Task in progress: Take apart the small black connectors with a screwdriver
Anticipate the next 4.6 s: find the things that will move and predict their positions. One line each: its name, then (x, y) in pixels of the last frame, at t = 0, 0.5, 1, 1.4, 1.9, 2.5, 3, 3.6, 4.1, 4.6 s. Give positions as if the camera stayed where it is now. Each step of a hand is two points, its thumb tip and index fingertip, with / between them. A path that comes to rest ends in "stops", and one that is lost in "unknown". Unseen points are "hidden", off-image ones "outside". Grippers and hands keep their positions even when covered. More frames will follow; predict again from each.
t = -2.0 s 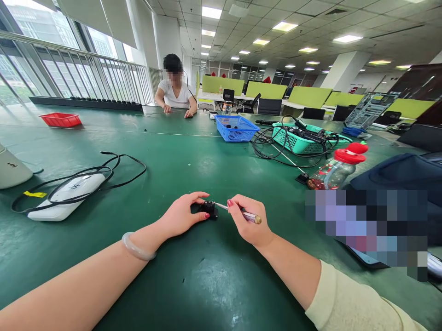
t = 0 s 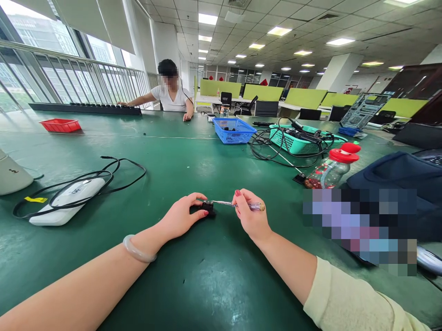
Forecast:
small black connector: (204, 208) (204, 208) (204, 209) (204, 209) (204, 208) (202, 205) (201, 205) (202, 203) (199, 194) (198, 195)
clear-handled screwdriver: (238, 205) (239, 205) (239, 205) (239, 205) (239, 206) (235, 197) (231, 199) (231, 199) (229, 200) (227, 201)
left hand: (207, 211)/(207, 202) (207, 211)/(207, 202) (207, 211)/(208, 201) (206, 211)/(208, 202) (206, 210)/(206, 198) (203, 206)/(200, 200) (203, 206)/(201, 201) (201, 203)/(201, 199) (195, 196)/(194, 192) (196, 197)/(196, 193)
right hand: (236, 191)/(237, 209) (236, 191)/(236, 208) (236, 191)/(237, 209) (237, 192)/(237, 210) (235, 192)/(236, 209) (229, 196)/(230, 199) (227, 198)/(228, 202) (226, 199)/(226, 203) (224, 204)/(223, 201) (225, 204)/(223, 202)

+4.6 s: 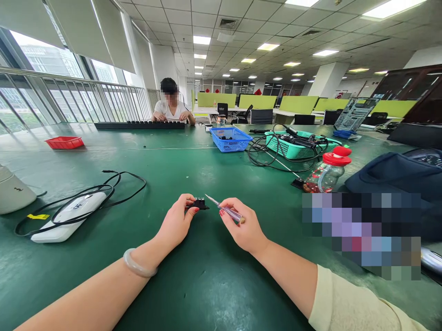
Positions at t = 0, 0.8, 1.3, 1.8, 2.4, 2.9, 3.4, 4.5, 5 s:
small black connector: (198, 204) (198, 206) (199, 206) (199, 207) (199, 208) (200, 207) (201, 208) (203, 215) (203, 215)
left hand: (195, 206)/(195, 202) (197, 209)/(197, 205) (198, 210)/(197, 206) (198, 210)/(197, 207) (199, 211)/(194, 210) (199, 211)/(193, 214) (199, 212)/(193, 214) (203, 220)/(195, 219) (203, 219)/(195, 219)

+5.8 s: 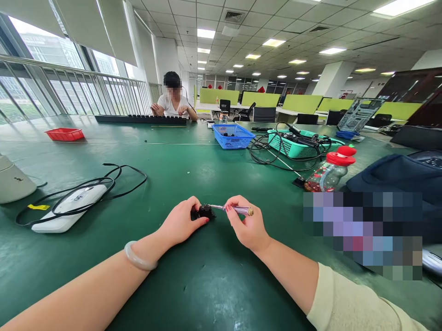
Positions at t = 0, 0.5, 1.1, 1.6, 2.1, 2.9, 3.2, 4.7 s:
left hand: (206, 218)/(196, 214) (206, 222)/(197, 215) (206, 219)/(197, 214) (203, 209)/(198, 211) (202, 207)/(198, 211) (203, 210)/(198, 210) (205, 214)/(199, 211) (204, 221)/(200, 212)

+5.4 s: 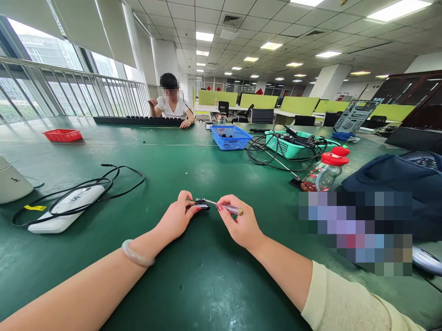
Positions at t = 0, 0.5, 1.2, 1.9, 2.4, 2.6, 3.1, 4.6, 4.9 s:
clear-handled screwdriver: (224, 206) (223, 206) (222, 205) (223, 206) (223, 205) (224, 205) (224, 206) (219, 198) (215, 202)
right hand: (220, 207)/(218, 210) (219, 207)/(218, 210) (219, 206)/(218, 210) (219, 207)/(218, 210) (219, 207)/(218, 211) (220, 206)/(218, 210) (221, 206)/(219, 210) (223, 213)/(213, 206) (218, 215)/(209, 207)

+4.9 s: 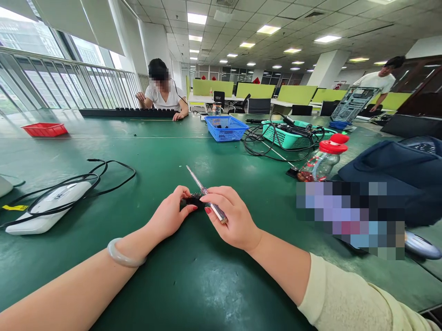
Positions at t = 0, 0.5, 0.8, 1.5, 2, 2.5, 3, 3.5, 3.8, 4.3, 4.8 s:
clear-handled screwdriver: (207, 195) (213, 210) (214, 209) (213, 210) (213, 211) (212, 206) (215, 202) (213, 201) (214, 201) (214, 200) (213, 208)
left hand: (194, 204)/(188, 198) (194, 208)/(193, 200) (195, 209)/(195, 197) (195, 207)/(197, 192) (195, 211)/(197, 193) (193, 203)/(187, 197) stops
right hand: (211, 208)/(200, 201) (212, 209)/(211, 215) (212, 209)/(211, 216) (212, 210)/(211, 215) (212, 210)/(210, 215) (211, 209)/(209, 212) (213, 205)/(210, 208) (211, 203)/(209, 204) (211, 203)/(209, 205) (212, 203)/(209, 205) (212, 209)/(210, 212)

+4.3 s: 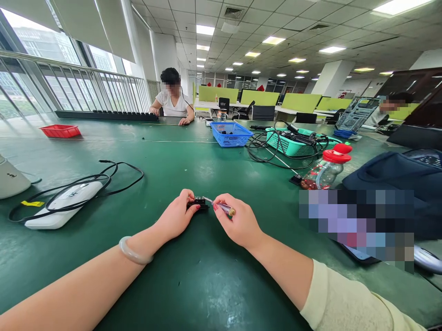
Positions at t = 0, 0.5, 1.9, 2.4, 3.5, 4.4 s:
small black connector: (198, 203) (197, 203) (198, 210) (193, 208) (190, 202) (39, 246)
clear-handled screwdriver: (220, 205) (219, 212) (226, 209) (225, 210) (228, 202) (230, 202)
left hand: (197, 205)/(194, 202) (198, 206)/(194, 201) (197, 214)/(206, 197) (202, 216)/(199, 206) (193, 208)/(193, 200) (51, 240)/(51, 236)
right hand: (217, 207)/(215, 210) (218, 214)/(215, 217) (224, 207)/(222, 213) (224, 208)/(222, 214) (226, 200)/(223, 205) (225, 197)/(224, 203)

